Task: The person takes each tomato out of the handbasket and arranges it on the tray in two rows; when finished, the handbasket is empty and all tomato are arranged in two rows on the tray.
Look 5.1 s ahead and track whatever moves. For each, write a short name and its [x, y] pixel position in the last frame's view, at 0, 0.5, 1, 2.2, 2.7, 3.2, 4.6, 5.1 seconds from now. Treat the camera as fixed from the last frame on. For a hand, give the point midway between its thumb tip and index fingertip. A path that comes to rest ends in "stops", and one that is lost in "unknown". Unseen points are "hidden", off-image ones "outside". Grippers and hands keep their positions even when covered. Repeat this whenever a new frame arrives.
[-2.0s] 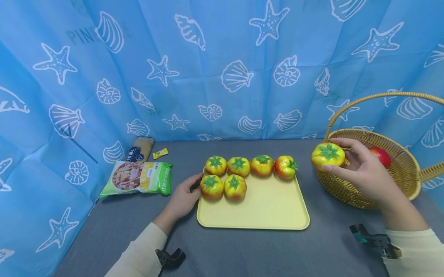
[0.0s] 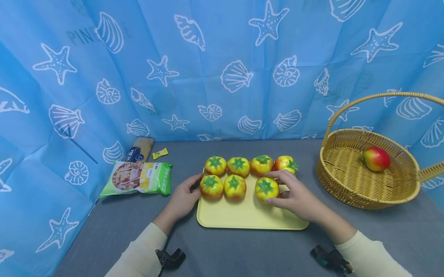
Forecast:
yellow tomato with green stem: [267, 189] [263, 190] [261, 185] [257, 186] stops
right hand: [269, 188] [267, 188] [270, 184] [270, 185] [271, 183] [279, 173] [339, 142] [369, 135]

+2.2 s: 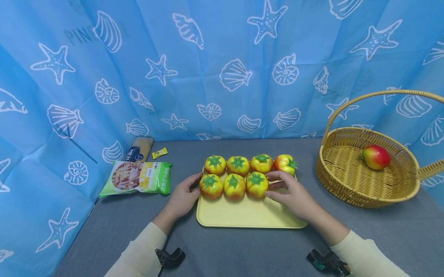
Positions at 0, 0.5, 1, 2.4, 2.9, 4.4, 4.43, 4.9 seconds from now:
right hand: [270, 184] [271, 182] [279, 171] [338, 140] [368, 134] [381, 139] [379, 140] [374, 147]

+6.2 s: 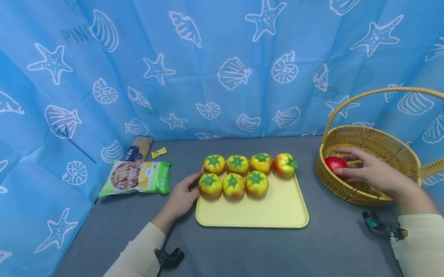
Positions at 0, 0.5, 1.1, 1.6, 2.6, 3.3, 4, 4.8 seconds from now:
red and yellow tomato: [335, 165] [337, 165] [349, 151] [360, 146] [351, 143] [323, 154] [298, 169] [286, 181]
right hand: [339, 161] [338, 164] [351, 150] [356, 142] [352, 135] [323, 151] [297, 169] [284, 181]

